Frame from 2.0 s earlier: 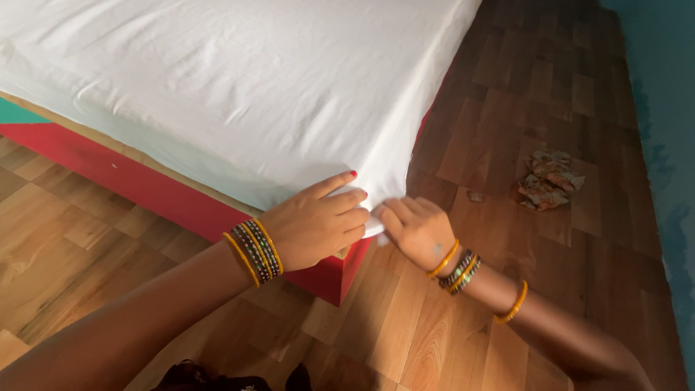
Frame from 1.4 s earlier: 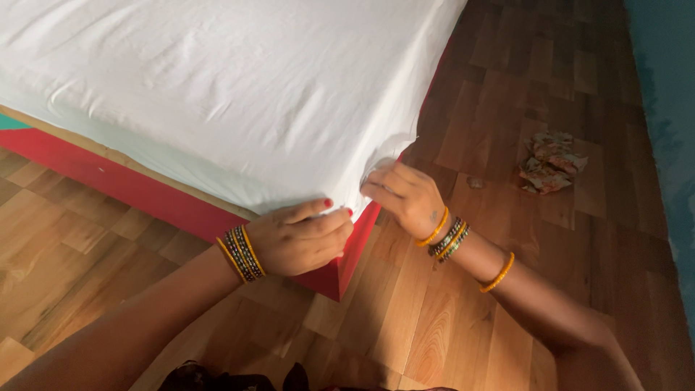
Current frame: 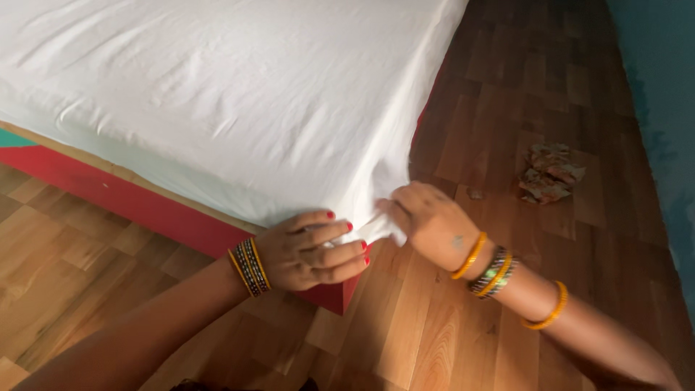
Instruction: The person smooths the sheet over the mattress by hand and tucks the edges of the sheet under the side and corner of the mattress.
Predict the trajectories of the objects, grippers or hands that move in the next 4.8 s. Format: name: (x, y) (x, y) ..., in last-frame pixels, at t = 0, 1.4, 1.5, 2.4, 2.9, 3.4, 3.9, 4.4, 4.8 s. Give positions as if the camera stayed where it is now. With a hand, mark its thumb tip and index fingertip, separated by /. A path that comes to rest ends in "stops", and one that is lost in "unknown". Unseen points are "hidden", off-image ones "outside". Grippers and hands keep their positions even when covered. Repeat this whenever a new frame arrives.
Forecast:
white bed sheet: (255, 96) (239, 91) (238, 92) (238, 90) (241, 87) (244, 83) (240, 83) (239, 89) (247, 84)
left hand: (351, 263)/(364, 262) (341, 234)/(336, 234) (341, 241)/(336, 236) (343, 213)/(351, 190) (348, 232)/(351, 221) (359, 241)/(351, 229) (351, 236)/(354, 226) (314, 235)/(326, 202) (317, 231)/(321, 222)
right hand: (401, 222)/(380, 199) (402, 237)/(406, 246) (410, 205)/(408, 214) (386, 256)/(388, 239) (400, 222)/(393, 216) (368, 240)/(352, 238) (363, 236)/(352, 211) (380, 256)/(396, 229) (336, 255)/(361, 231)

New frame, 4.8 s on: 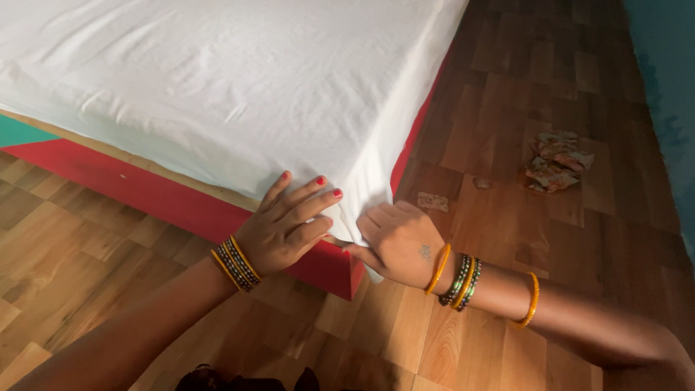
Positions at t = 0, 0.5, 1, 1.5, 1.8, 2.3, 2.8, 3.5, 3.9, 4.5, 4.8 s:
white bed sheet: (255, 92) (251, 88) (241, 89) (252, 81) (255, 80) (262, 71) (261, 71) (254, 76) (254, 77) (250, 80) (243, 80)
left hand: (328, 230)/(331, 221) (323, 236)/(322, 229) (349, 227)/(357, 179) (348, 198)/(358, 181) (341, 196)/(337, 197) (355, 216)/(345, 208) (360, 219)/(350, 218) (310, 212)/(322, 201) (308, 208)/(324, 198) (314, 208)/(330, 204) (325, 221)/(344, 208)
right hand: (347, 252)/(370, 228) (376, 238)/(379, 227) (398, 235)/(404, 222) (405, 243)/(407, 218) (413, 211)/(403, 199) (372, 222)/(360, 210) (358, 219)/(343, 183) (371, 227)/(361, 194) (349, 226)/(337, 189) (328, 224)/(318, 195) (329, 226)/(326, 185)

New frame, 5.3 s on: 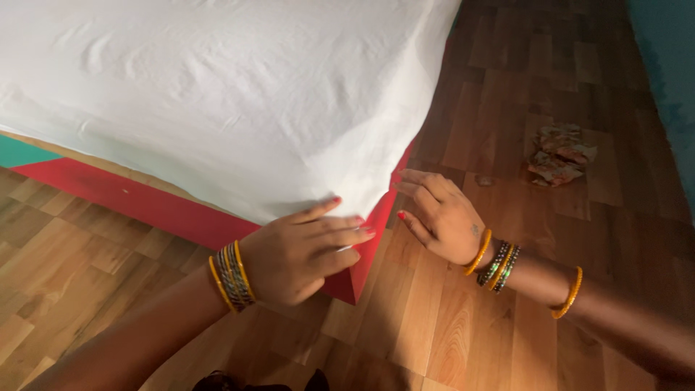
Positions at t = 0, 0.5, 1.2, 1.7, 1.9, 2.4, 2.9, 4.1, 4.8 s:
white bed sheet: (250, 103) (231, 113) (238, 105) (236, 101) (233, 97) (239, 92) (234, 105) (256, 77) (294, 56)
left hand: (336, 260)/(346, 250) (296, 171)/(323, 150) (361, 230)/(373, 214) (346, 247)/(342, 245) (348, 245)/(344, 240) (338, 233)/(342, 223) (343, 225)/(349, 212) (383, 147)/(388, 93) (385, 145)/(368, 93)
right hand: (404, 217)/(398, 184) (370, 223)/(365, 195) (386, 233)/(378, 231) (387, 238)/(368, 233) (382, 243)/(368, 238) (370, 250)/(364, 244) (373, 241)/(356, 227) (413, 168)/(405, 173) (432, 108)/(405, 131)

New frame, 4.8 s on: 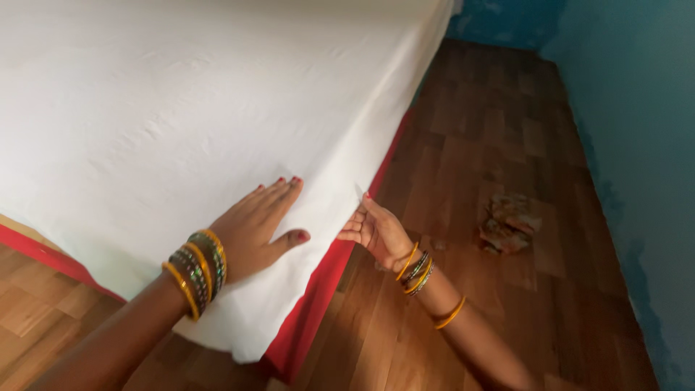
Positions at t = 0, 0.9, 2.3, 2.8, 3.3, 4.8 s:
white bed sheet: (217, 141) (231, 160) (179, 136) (169, 138) (202, 170) (332, 173)
left hand: (307, 234)/(295, 178) (307, 251)/(305, 217) (302, 297)/(303, 290) (309, 318)/(309, 290) (325, 307)/(322, 291) (312, 353)/(330, 327)
right hand: (363, 191)/(338, 212) (381, 186)/(390, 164) (336, 228)/(337, 216) (357, 236)/(359, 229) (365, 232)/(377, 230) (377, 292)/(378, 285)

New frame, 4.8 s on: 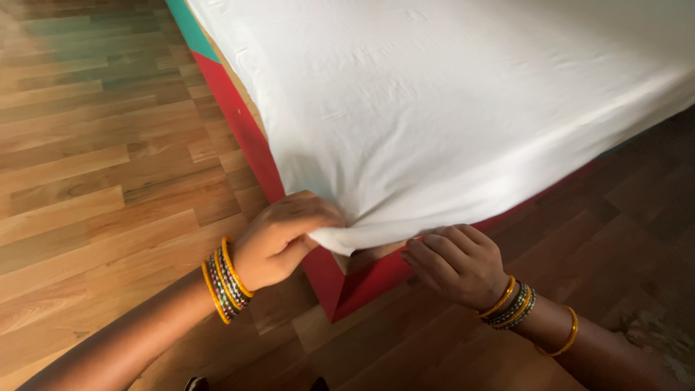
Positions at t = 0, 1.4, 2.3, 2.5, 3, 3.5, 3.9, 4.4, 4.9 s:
white bed sheet: (434, 103) (432, 97) (427, 104) (428, 110) (421, 113) (421, 116) (417, 114) (415, 117) (422, 114)
left hand: (314, 242)/(339, 232) (319, 226)/(323, 233) (345, 281)/(330, 232) (348, 272)/(338, 238) (358, 304)/(362, 310) (392, 296)/(401, 307) (382, 319)/(389, 342) (346, 284)/(369, 257) (341, 255)/(327, 198)
right hand: (407, 252)/(411, 244) (399, 217)/(395, 210) (388, 290)/(397, 281) (386, 297)/(396, 290) (398, 284)/(397, 275) (391, 299)/(366, 275) (389, 273)/(363, 256) (388, 311)/(370, 279) (402, 228)/(400, 217)

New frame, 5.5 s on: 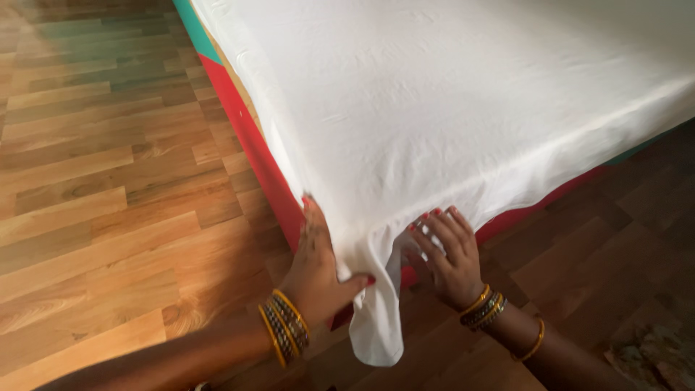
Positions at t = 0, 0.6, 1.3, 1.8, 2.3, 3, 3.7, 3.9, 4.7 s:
white bed sheet: (432, 114) (433, 106) (437, 101) (434, 103) (439, 99) (434, 99) (427, 91) (429, 95) (428, 98)
left hand: (370, 279)/(301, 197) (375, 244)/(316, 176) (355, 253)/(304, 195) (296, 167)/(303, 163) (312, 234)/(298, 196) (359, 229)/(362, 191) (285, 147)/(268, 122) (293, 150)/(271, 116) (282, 135)/(273, 129)
right hand: (407, 250)/(415, 230) (405, 234)/(413, 202) (389, 237)/(397, 189) (393, 235)/(409, 182) (396, 232)/(411, 181) (393, 230)/(412, 178) (391, 228)/(410, 182) (387, 225)/(410, 182) (391, 217)/(416, 171)

